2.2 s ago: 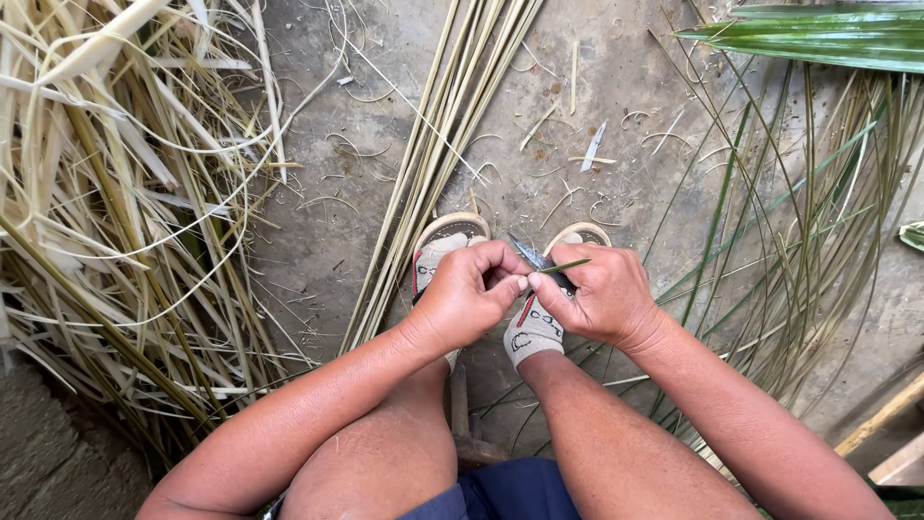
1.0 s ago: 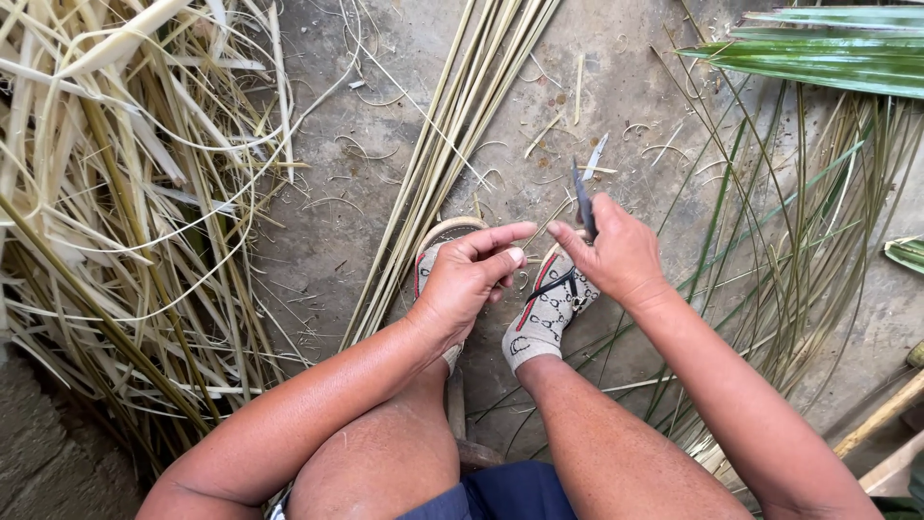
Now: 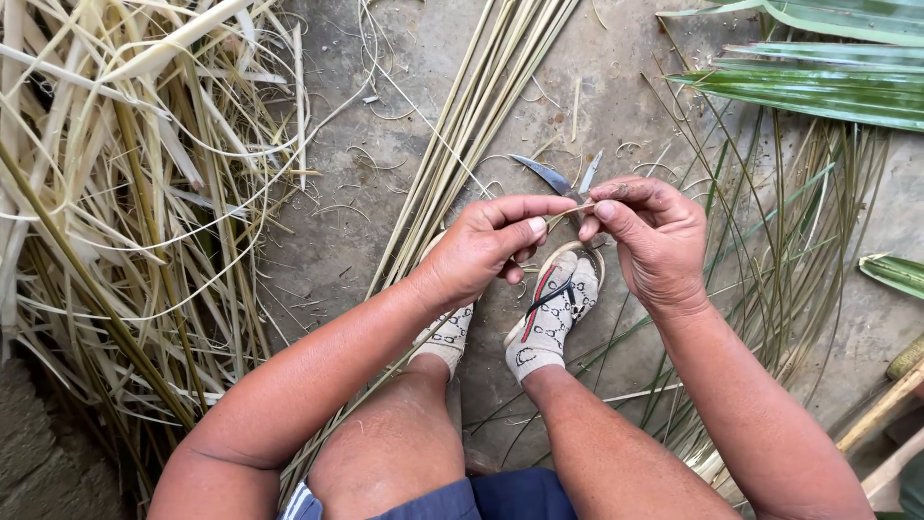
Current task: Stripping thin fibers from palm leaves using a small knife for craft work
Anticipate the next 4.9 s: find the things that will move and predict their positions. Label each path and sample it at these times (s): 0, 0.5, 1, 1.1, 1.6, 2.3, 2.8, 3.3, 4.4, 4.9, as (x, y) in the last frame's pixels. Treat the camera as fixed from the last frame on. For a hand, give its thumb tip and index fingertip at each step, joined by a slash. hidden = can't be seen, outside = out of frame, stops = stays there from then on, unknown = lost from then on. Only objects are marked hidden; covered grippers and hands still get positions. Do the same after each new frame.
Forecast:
long thin green palm strip: (560, 215) (560, 191) (564, 207) (538, 203) (507, 204) (512, 226) (510, 214) (499, 229) (518, 195) (527, 196)
left hand: (537, 226)/(560, 203) (548, 195)/(575, 170) (586, 158)/(547, 206) (556, 120)/(526, 191) (499, 87)/(496, 184) (496, 92)/(502, 172) (535, 110)/(533, 174) (515, 96)/(533, 175) (518, 94)/(524, 156) (546, 134)/(577, 157)
right hand: (601, 207)/(601, 194) (603, 214)/(611, 203) (597, 220)/(609, 211) (581, 217)/(592, 208) (566, 226)/(581, 221) (522, 239)/(516, 225) (531, 223)/(529, 210) (507, 239)/(510, 230) (519, 227)/(522, 216) (540, 207)/(543, 198)

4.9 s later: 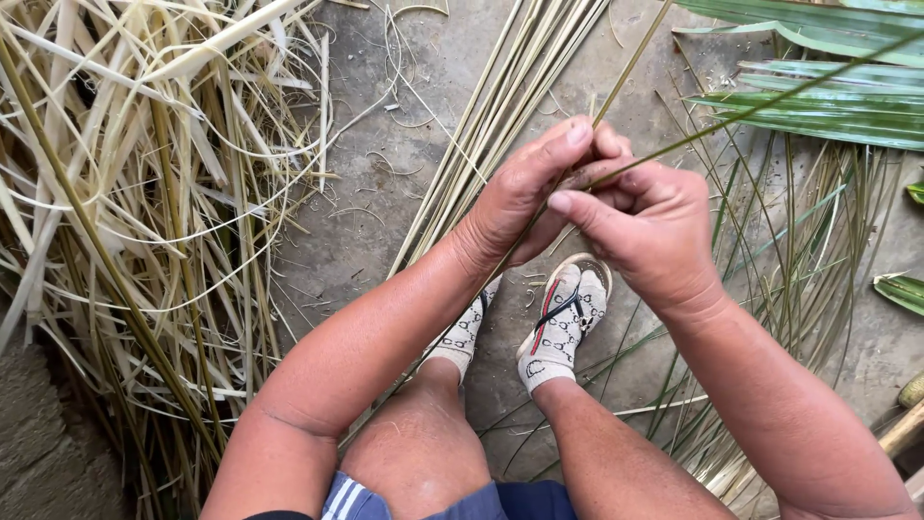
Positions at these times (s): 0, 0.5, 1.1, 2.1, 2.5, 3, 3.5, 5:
long thin green palm strip: (557, 194) (532, 232) (539, 222) (590, 184) (547, 235) (592, 198) (608, 187) outside
left hand: (582, 133)/(610, 157) (567, 78)/(587, 126) (575, 35)/(598, 91) (616, 71)/(606, 130) (593, 33)/(592, 95) (601, 66)/(604, 124) (653, 75)/(645, 149) (576, 453)/(602, 493)
right hand: (567, 206)/(570, 198) (536, 246)/(535, 236) (543, 240)/(542, 227) (603, 194)/(605, 183) (553, 256)/(551, 243) (598, 207)/(610, 192) (613, 204)/(625, 189) outside

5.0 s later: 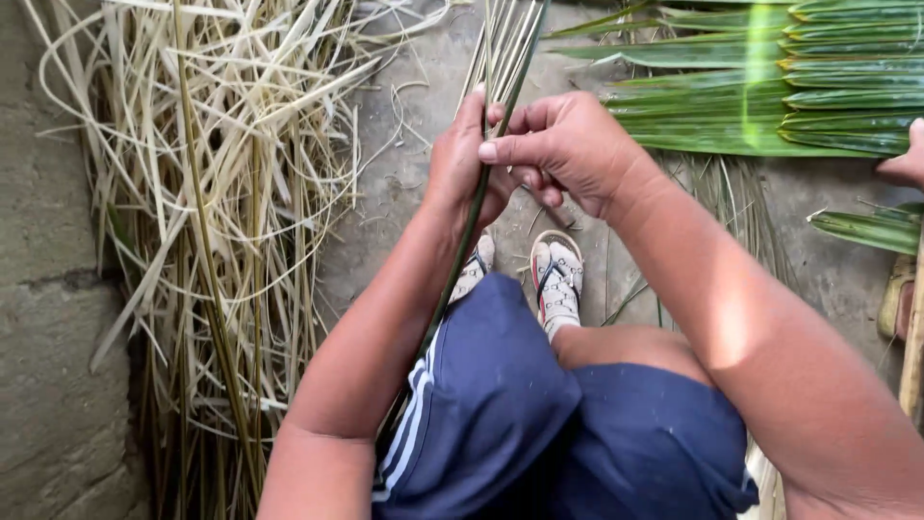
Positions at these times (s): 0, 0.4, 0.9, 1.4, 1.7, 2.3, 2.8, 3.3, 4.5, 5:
long thin green palm strip: (487, 162) (492, 180) (481, 177) (461, 198) (466, 222) (478, 203) (474, 222) (473, 218) (478, 199) (469, 207)
left hand: (473, 89)/(494, 120) (480, 102)/(500, 118) (480, 96)/(502, 128) (458, 133)/(478, 160) (464, 151)/(478, 173) (462, 149)/(482, 175) (456, 124)/(495, 144) (456, 123)/(467, 148) (460, 122)/(477, 146) (457, 130)/(477, 165)
right hand: (493, 151)/(513, 153) (496, 180)/(513, 185) (487, 172)/(504, 176) (466, 196)/(473, 194) (460, 231)/(466, 222) (478, 201)/(483, 196) (475, 223)/(476, 221) (471, 220)/(477, 216) (481, 201)/(484, 183) (476, 211)/(481, 198)

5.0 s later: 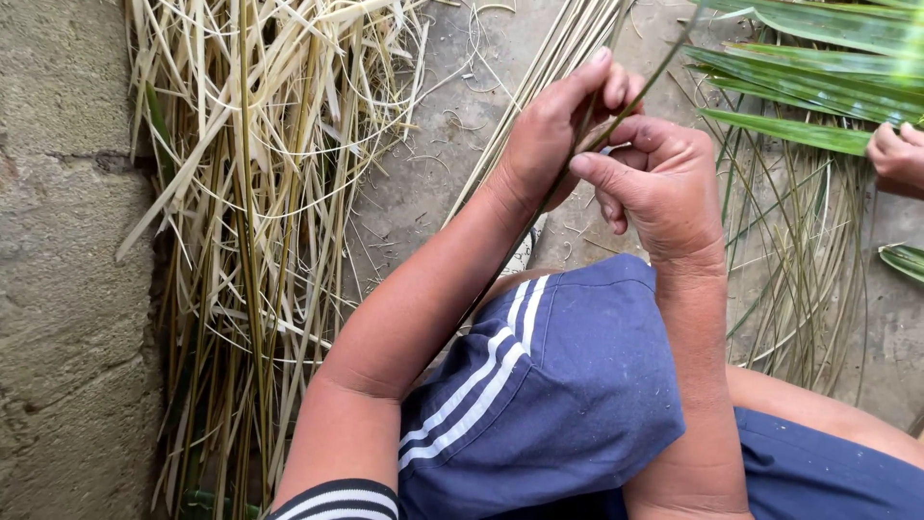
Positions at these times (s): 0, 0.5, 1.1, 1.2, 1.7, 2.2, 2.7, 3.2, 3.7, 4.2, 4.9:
long thin green palm strip: (577, 159) (566, 165) (550, 163) (571, 147) (537, 169) (533, 163) (561, 132) (558, 140) (537, 161) (539, 155) (530, 153)
left hand: (595, 54)/(605, 107) (579, 17)/(628, 68) (539, 1)/(576, 33) (571, 34)/(602, 87) outside/(552, 37) (527, 35)/(542, 89) (533, 44)/(549, 93) (531, 26)/(548, 80) (534, 4)/(556, 46) (538, 23)/(545, 56) (534, 15)/(569, 55)
right hand: (583, 166)/(594, 151) (565, 171)/(573, 155) (551, 170)/(561, 166) (573, 153)/(578, 125) (540, 181)/(546, 174) (537, 170)/(541, 156) (569, 127)/(569, 129) (562, 147)/(573, 135) (540, 172)/(545, 165) (543, 163)/(548, 156) (532, 160)/(537, 150)

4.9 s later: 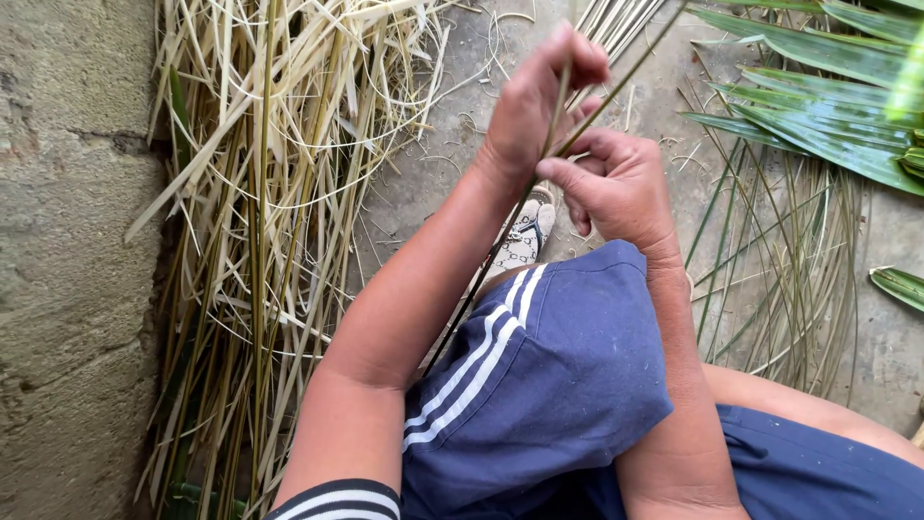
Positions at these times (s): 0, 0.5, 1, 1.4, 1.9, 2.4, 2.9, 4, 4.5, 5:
long thin green palm strip: (546, 165) (553, 156) (564, 137) (556, 135) (543, 136) (543, 143) (547, 168) (553, 150) (540, 167) (548, 177)
left hand: (559, 35)/(589, 74) (550, 45)/(557, 64) (543, 169)/(565, 153) (538, 164)/(551, 145) (526, 156)/(533, 136) (522, 145)/(527, 126) (525, 165)/(538, 152) (549, 56)/(565, 102) (508, 63)/(524, 96) (509, 61)/(525, 96)
right hand: (547, 172)/(553, 162) (561, 161)/(564, 162) (583, 119)/(590, 121) (576, 123)/(579, 125) (564, 135)/(570, 135) (558, 154)/(563, 148) (583, 187)/(580, 169) (564, 152)/(560, 149) (554, 175)/(561, 157) (569, 153)/(582, 172)

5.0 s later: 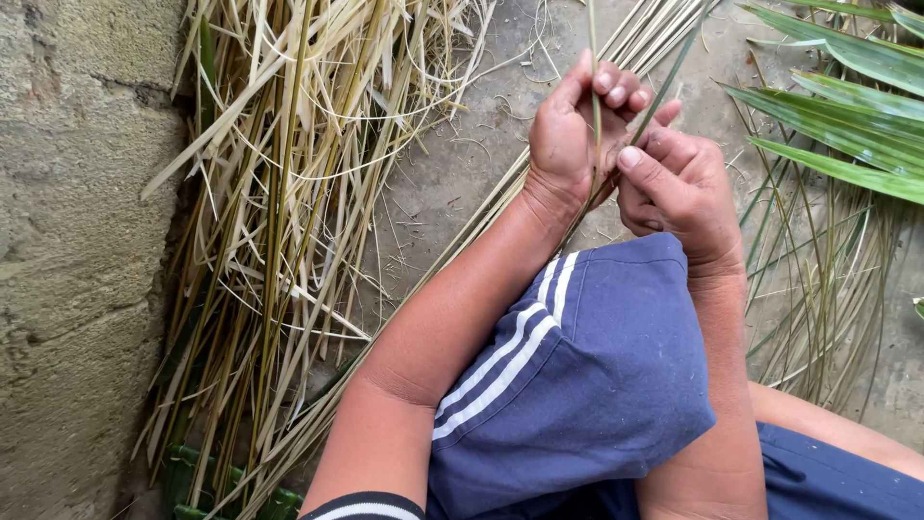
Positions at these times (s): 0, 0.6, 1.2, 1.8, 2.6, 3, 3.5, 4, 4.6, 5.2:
long thin green palm strip: (603, 179) (587, 182) (567, 176) (568, 166) (563, 173) (550, 186) (555, 186) (566, 192) (599, 164) outside
left hand: (580, 52)/(592, 91) (592, 7)/(613, 51) (590, 29)/(596, 57) (576, 40)/(584, 73) (583, 56)/(604, 97) (529, 57)/(548, 89) (527, 114)/(539, 143) (506, 125)/(519, 160) (296, 79)/(253, 65) (558, 8)/outside
right hand: (632, 156)/(644, 178) (593, 198)/(599, 179) (570, 186)/(577, 171) (573, 173)/(583, 165) (565, 184)/(567, 168) (549, 193)/(558, 182) (557, 192)/(563, 184) (555, 202)/(564, 221) (579, 173)/(574, 193) (534, 195)/(532, 204)

